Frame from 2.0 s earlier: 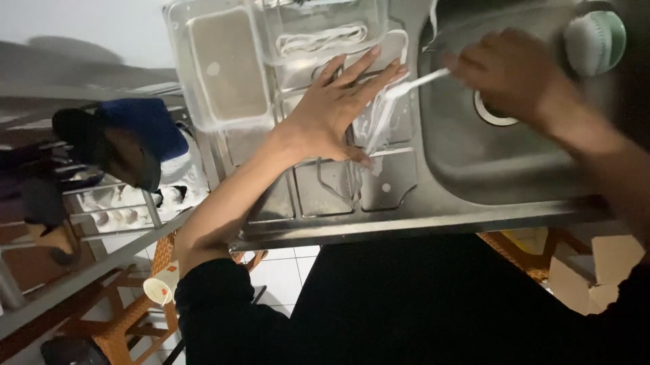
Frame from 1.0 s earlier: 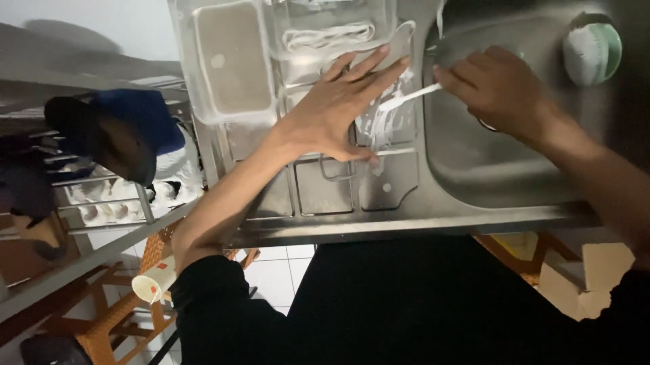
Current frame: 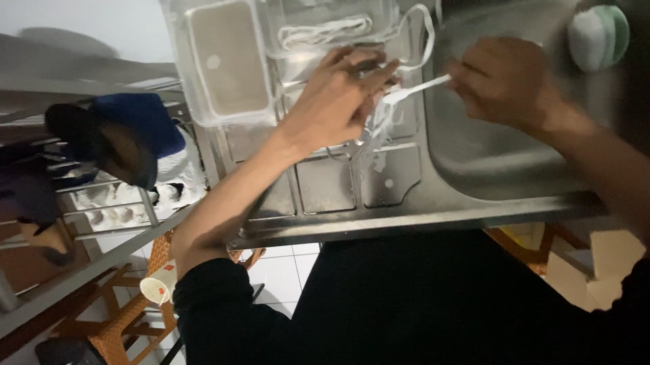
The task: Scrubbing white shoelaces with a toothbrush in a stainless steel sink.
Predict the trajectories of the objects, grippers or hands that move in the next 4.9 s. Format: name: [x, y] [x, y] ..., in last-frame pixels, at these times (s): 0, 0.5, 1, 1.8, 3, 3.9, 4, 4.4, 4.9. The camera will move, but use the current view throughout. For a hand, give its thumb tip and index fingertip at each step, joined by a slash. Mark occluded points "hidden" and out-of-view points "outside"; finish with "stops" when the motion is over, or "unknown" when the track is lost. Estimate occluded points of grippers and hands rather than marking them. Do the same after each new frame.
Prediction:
white and green toothbrush: [449, 78] [456, 82] [455, 70] [431, 102] [432, 71] [430, 76] [443, 56] [424, 93] [452, 82]
flat white shoelace: [384, 114] [390, 115] [385, 116] [385, 104] [377, 102] [379, 98] stops
left hand: [364, 100]/[397, 71] [374, 138]/[398, 75] [359, 190]/[404, 69] [372, 135]/[398, 76] [376, 147]/[401, 59] [378, 151]/[401, 61] [375, 151]/[403, 64] [378, 151]/[403, 60] [390, 113]/[395, 44]
right hand: [452, 74]/[458, 73] [455, 75]/[456, 76] [452, 66]/[454, 62] [436, 102]/[423, 92] [443, 64]/[423, 64] [442, 72]/[420, 73] [455, 51]/[435, 43] [432, 84]/[410, 81] [459, 58]/[438, 70]

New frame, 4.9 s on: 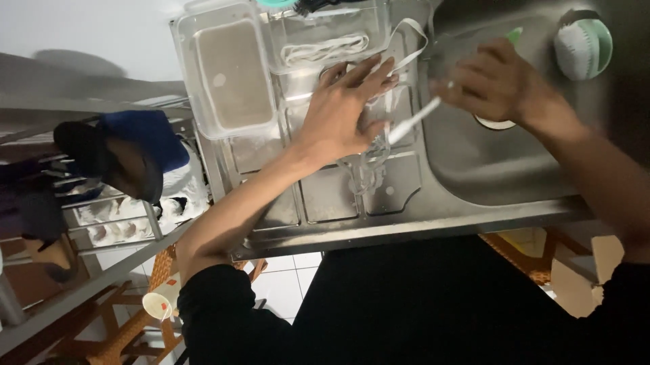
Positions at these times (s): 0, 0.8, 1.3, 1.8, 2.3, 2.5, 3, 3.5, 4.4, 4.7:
white and green toothbrush: [445, 95] [434, 80] [437, 70] [432, 78] [431, 86] [434, 76] [431, 79] [418, 111] [435, 86] [428, 108]
left hand: [388, 125]/[390, 61] [378, 156]/[394, 76] [365, 160]/[396, 75] [368, 160]/[396, 76] [365, 162]/[397, 76] [371, 159]/[396, 77] [372, 161]/[400, 78] [373, 160]/[399, 79] [383, 148]/[401, 74] [390, 155]/[405, 79]
right hand: [450, 73]/[431, 84] [440, 74]/[426, 71] [444, 64]/[432, 60] [439, 65]/[427, 67] [446, 75]/[419, 78] [443, 73]/[425, 66] [439, 86]/[427, 79] [426, 104]/[409, 101] [431, 77]/[427, 76] [441, 96]/[424, 89]

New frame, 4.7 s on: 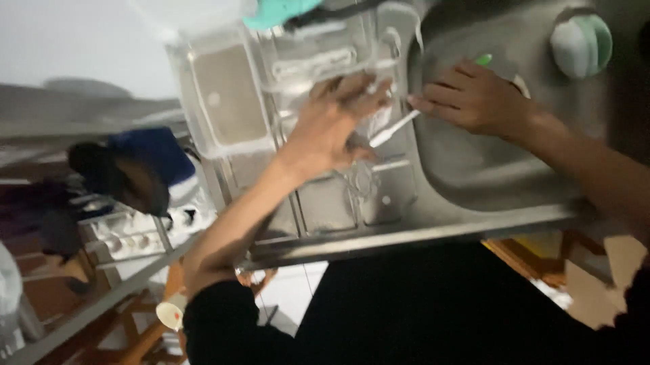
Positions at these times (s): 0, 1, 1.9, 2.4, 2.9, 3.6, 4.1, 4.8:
white and green toothbrush: [422, 108] [419, 96] [421, 98] [419, 92] [426, 96] [433, 79] [426, 82] [431, 74]
left hand: [380, 161]/[393, 83] [382, 183]/[388, 80] [370, 168]/[386, 81] [368, 166]/[384, 80] [369, 204]/[383, 84] [378, 164]/[386, 77] [381, 164]/[387, 73] [371, 177]/[377, 70]
right hand: [435, 95]/[417, 89] [445, 80]/[410, 90] [435, 89]/[406, 92] [420, 86]/[399, 87] [440, 88]/[407, 93] [429, 80]/[432, 69] [413, 87]/[430, 61] [422, 72]/[448, 54]

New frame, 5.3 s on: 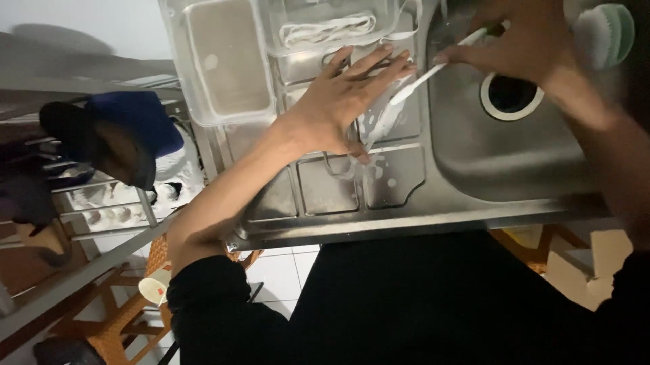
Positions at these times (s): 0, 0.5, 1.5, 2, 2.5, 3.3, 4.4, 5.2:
white and green toothbrush: [448, 59] [431, 83] [429, 87] [439, 69] [445, 66] [429, 93] [426, 102] [429, 93]
right hand: [433, 71]/[453, 58] [418, 93]/[453, 69] [421, 91]/[446, 70] [430, 77]/[454, 62] [426, 77]/[466, 70] [422, 90]/[446, 80] [423, 100]/[446, 85] [416, 104]/[443, 92]

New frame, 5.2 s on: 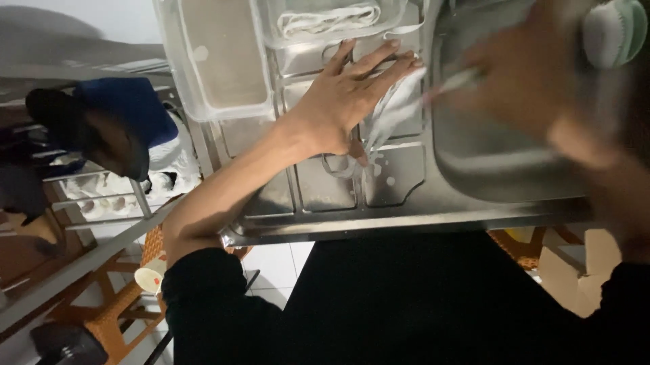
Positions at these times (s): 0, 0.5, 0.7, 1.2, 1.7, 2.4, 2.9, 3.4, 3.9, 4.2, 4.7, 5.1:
white and green toothbrush: [435, 92] [458, 64] [433, 102] [434, 95] [465, 63] [448, 84] [460, 84] [428, 115] [456, 105] [483, 69] [467, 73] [466, 70]
flat white shoelace: [389, 114] [386, 120] [392, 114] [391, 110] [389, 118] [392, 117] [394, 121] [392, 119] [405, 111] [407, 111] [406, 111] [399, 109]
left hand: [374, 183]/[413, 65] [379, 186]/[413, 68] [369, 184]/[413, 69] [378, 188]/[412, 66] [373, 185]/[413, 68] [373, 184]/[418, 65] [360, 170]/[418, 69] [369, 185]/[416, 72] [380, 175]/[421, 73] [405, 149]/[426, 79] [387, 105]/[423, 73] [383, 143]/[416, 60]
right hand: [421, 103]/[449, 91] [441, 73]/[486, 73] [433, 102]/[459, 78] [426, 101]/[458, 85] [449, 80]/[487, 65] [432, 102]/[466, 91] [452, 85]/[482, 75] [420, 118]/[451, 101] [450, 106]/[505, 93] [478, 69]/[520, 66] [460, 74]/[510, 76] [458, 70]/[516, 65]

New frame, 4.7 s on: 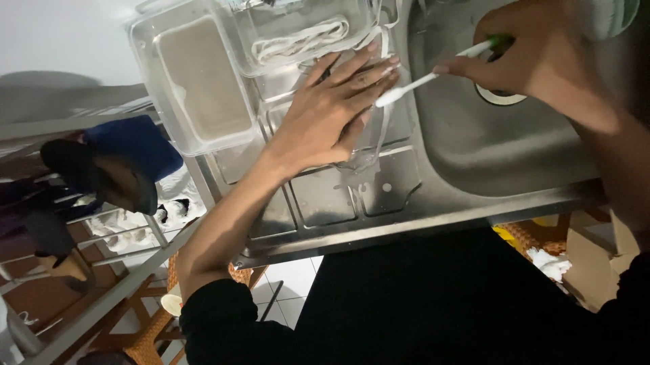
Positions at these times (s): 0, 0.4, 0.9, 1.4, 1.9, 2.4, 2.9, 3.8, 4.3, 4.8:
white and green toothbrush: [447, 67] [445, 64] [436, 57] [423, 75] [427, 63] [433, 58] [426, 71] [420, 79] [418, 93] [406, 115]
flat white shoelace: [386, 118] [380, 115] [382, 116] [375, 112] [370, 115] [370, 118] [370, 117] stops
left hand: [366, 114]/[397, 78] [371, 150]/[388, 65] [383, 141]/[397, 71] [372, 163]/[399, 72] [375, 174]/[400, 73] [370, 175]/[399, 73] [375, 180]/[403, 77] [368, 181]/[404, 78] stops
right hand: [439, 70]/[492, 63] [437, 65]/[496, 52] [428, 61]/[460, 28] [411, 83]/[438, 64] [416, 81]/[440, 62] [423, 71]/[450, 53] [416, 86]/[443, 71] [413, 86]/[449, 68] [414, 92]/[452, 82] [402, 111]/[436, 96]

